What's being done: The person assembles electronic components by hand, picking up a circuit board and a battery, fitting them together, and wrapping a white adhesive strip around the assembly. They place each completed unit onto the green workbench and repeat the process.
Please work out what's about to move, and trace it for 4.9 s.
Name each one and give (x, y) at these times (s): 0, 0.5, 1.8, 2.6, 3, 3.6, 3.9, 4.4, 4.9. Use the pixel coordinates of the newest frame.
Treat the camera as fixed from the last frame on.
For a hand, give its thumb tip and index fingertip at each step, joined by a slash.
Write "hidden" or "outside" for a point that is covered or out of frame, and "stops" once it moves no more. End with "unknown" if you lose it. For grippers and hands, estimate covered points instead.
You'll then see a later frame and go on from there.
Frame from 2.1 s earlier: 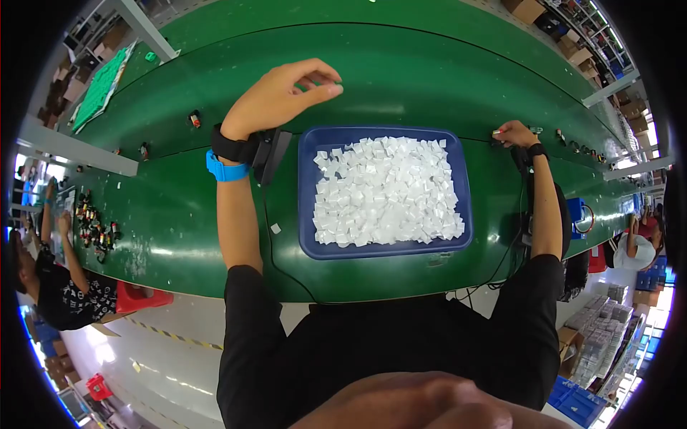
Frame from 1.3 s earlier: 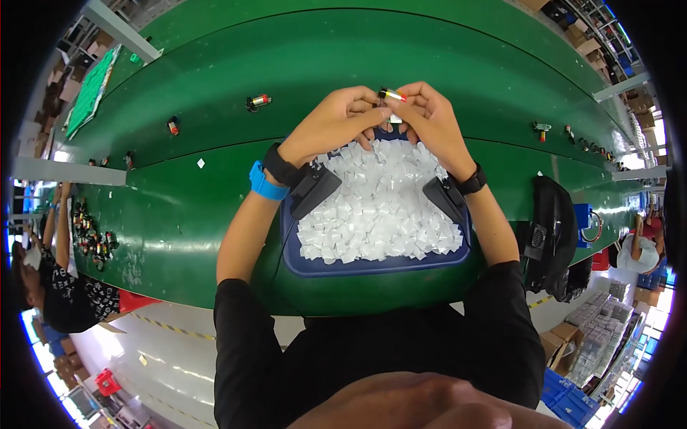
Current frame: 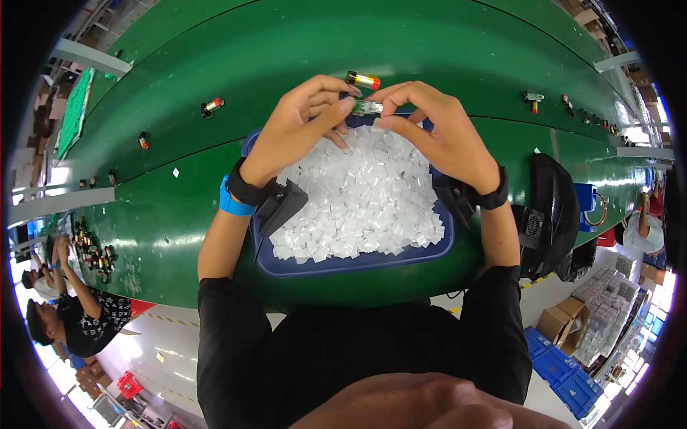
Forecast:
circuit board and battery assembly: (364, 97) (369, 103) (353, 145) (364, 140) (363, 128) (365, 128) (364, 104) (366, 115) (363, 118)
left hand: (353, 103)/(359, 93) (354, 107)/(365, 96) (359, 119)/(367, 107) (355, 128)/(375, 124) (355, 133)/(373, 115) (380, 148)/(383, 113) (368, 130)/(370, 88) (369, 136)/(369, 92) (362, 133)/(364, 101)
right hand: (390, 114)/(389, 102) (394, 107)/(385, 92) (375, 156)/(371, 146) (388, 152)/(390, 143) (387, 141)/(387, 130) (397, 133)/(384, 123) (398, 131)/(407, 96) (390, 135)/(398, 102) (390, 132)/(409, 100)

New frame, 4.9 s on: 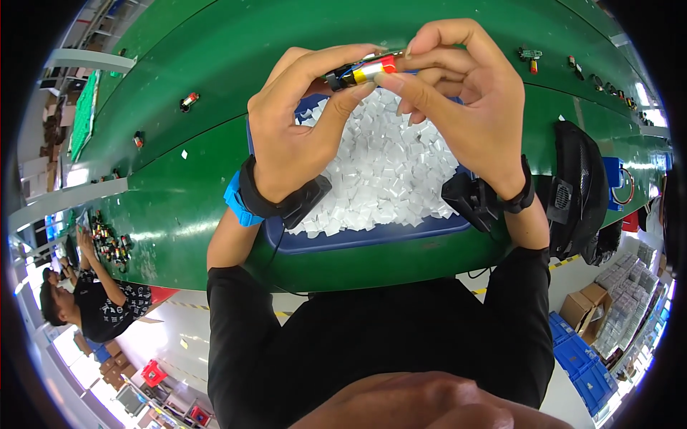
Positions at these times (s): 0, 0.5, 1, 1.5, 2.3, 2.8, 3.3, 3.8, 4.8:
circuit board and battery assembly: (363, 72) (367, 66) (370, 81) (372, 80) (225, 74) stops
circuit board and battery assembly: (530, 58) (530, 58) (530, 58) (530, 58) (512, 51) (391, 59) (365, 78) (364, 84) (354, 98)
left hand: (363, 88)/(360, 51) (352, 68)/(375, 64) (350, 70)/(379, 68) (358, 66)/(381, 82) (247, 30)/(254, 23) (341, 67)/(356, 67) (354, 92)/(353, 69) (350, 108)/(346, 93) (358, 123)/(354, 98)
right hand: (393, 81)/(410, 45) (380, 83)/(376, 47) (387, 91)/(376, 55) (388, 91)/(376, 58) (507, 44)/(526, 48) (386, 65)/(390, 41) (381, 92)/(381, 75) (394, 92)/(394, 84) (387, 113)/(389, 95)

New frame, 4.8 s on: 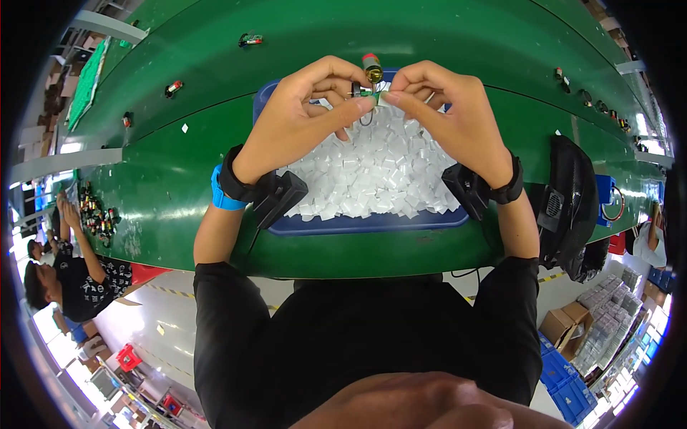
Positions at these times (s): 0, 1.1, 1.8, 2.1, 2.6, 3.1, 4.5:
circuit board and battery assembly: (368, 84) (382, 120) (362, 106) (367, 103) (358, 109) (368, 103) (374, 107)
left hand: (370, 107)/(367, 85) (360, 125)/(358, 118) (338, 73)/(368, 81) (349, 80)/(365, 83) (350, 84)/(369, 87) (361, 108)/(374, 96) (380, 127)/(378, 108)
right hand: (397, 103)/(401, 87) (390, 127)/(394, 111) (382, 125)/(383, 110) (384, 121)/(384, 105) (388, 128)/(386, 117) (395, 113)/(395, 99) (407, 116)/(416, 119)

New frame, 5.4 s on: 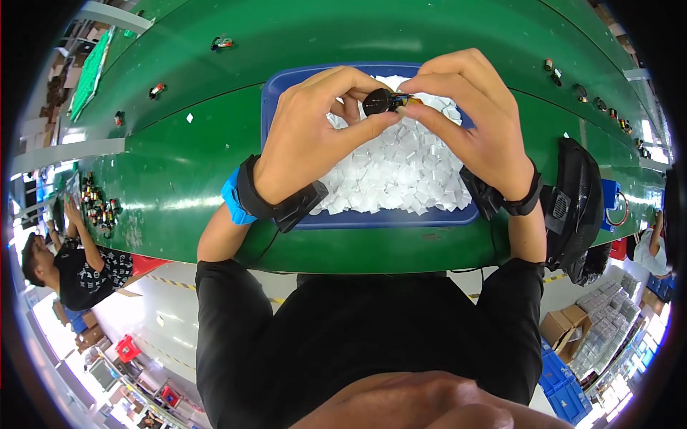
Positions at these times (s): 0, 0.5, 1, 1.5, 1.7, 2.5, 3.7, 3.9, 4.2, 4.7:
circuit board and battery assembly: (386, 102) (386, 110) (394, 105) (379, 80) (381, 81) (380, 86) (390, 90) (387, 87) (388, 94) (386, 88)
left hand: (392, 122)/(382, 96) (396, 131)/(387, 105) (394, 122)/(388, 94) (387, 102)/(374, 67) (388, 105)/(372, 69) (391, 110)/(372, 75) (388, 112)/(384, 74) (386, 111)/(377, 71) (389, 116)/(382, 77) (386, 111)/(374, 72)
right hand: (417, 107)/(418, 91) (413, 109)/(416, 97) (416, 87)/(419, 82) (415, 77)/(398, 103) (413, 78)/(396, 98) (411, 80)/(397, 116) (405, 108)/(416, 91) (406, 104)/(411, 94) (407, 109)/(409, 103) (409, 98)/(405, 80)

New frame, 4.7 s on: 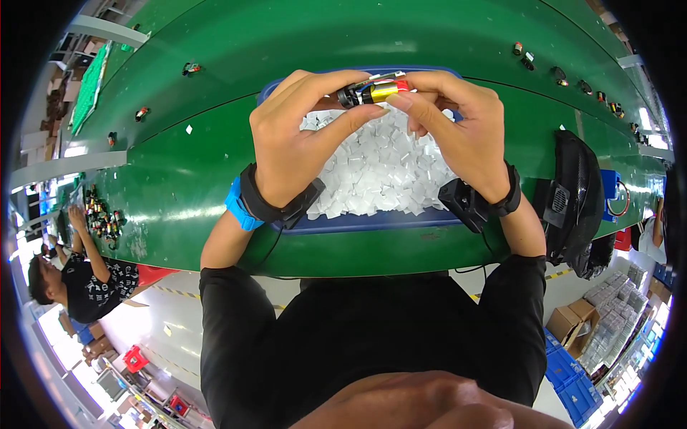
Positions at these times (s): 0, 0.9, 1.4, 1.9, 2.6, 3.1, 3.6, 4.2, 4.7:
circuit board and battery assembly: (374, 92) (381, 104) (379, 104) (373, 95) (378, 110) (380, 93) (376, 85) (383, 96) (383, 100)
left hand: (376, 114)/(361, 77) (382, 124)/(373, 88) (384, 118)/(377, 90) (378, 111)/(378, 85) (355, 99)/(389, 112) (356, 82)/(386, 95) (366, 89)/(382, 97) (374, 95)/(382, 111) (371, 88)/(386, 114)
right hand: (397, 101)/(392, 83) (392, 105)/(388, 103) (393, 111)/(390, 103) (390, 109)/(387, 99) (397, 117)/(388, 84) (406, 103)/(401, 62) (398, 115)/(399, 96) (400, 110)/(399, 97) (397, 107)/(397, 96)

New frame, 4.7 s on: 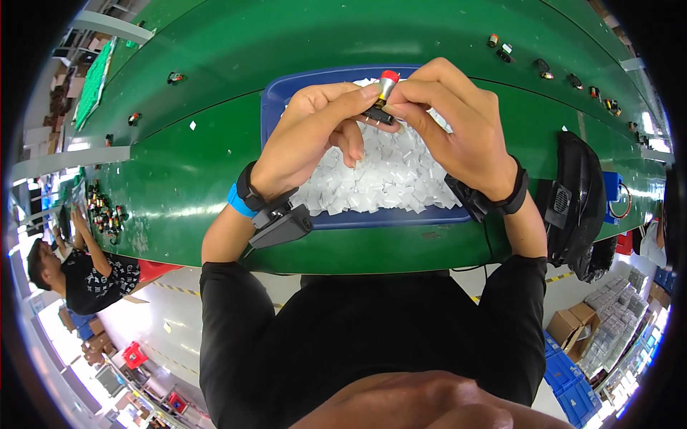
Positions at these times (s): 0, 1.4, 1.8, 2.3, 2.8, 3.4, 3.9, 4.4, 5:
circuit board and battery assembly: (383, 97) (381, 100) (380, 99) (386, 83) (382, 97) (387, 101) (379, 107) (379, 119) (378, 117)
left hand: (372, 85)/(387, 112) (364, 85)/(382, 108) (363, 88)/(377, 112) (358, 69)/(386, 86) (332, 62)/(363, 113) (333, 62)/(371, 110) (343, 68)/(380, 111) (351, 84)/(372, 123) (352, 84)/(374, 113)
right hand: (398, 105)/(398, 93) (404, 109)/(400, 79) (396, 118)/(389, 84) (403, 96)/(402, 73) (395, 118)/(385, 80) (399, 117)/(390, 83) (398, 120)/(386, 91) (397, 129)/(383, 100) (398, 126)/(383, 100)

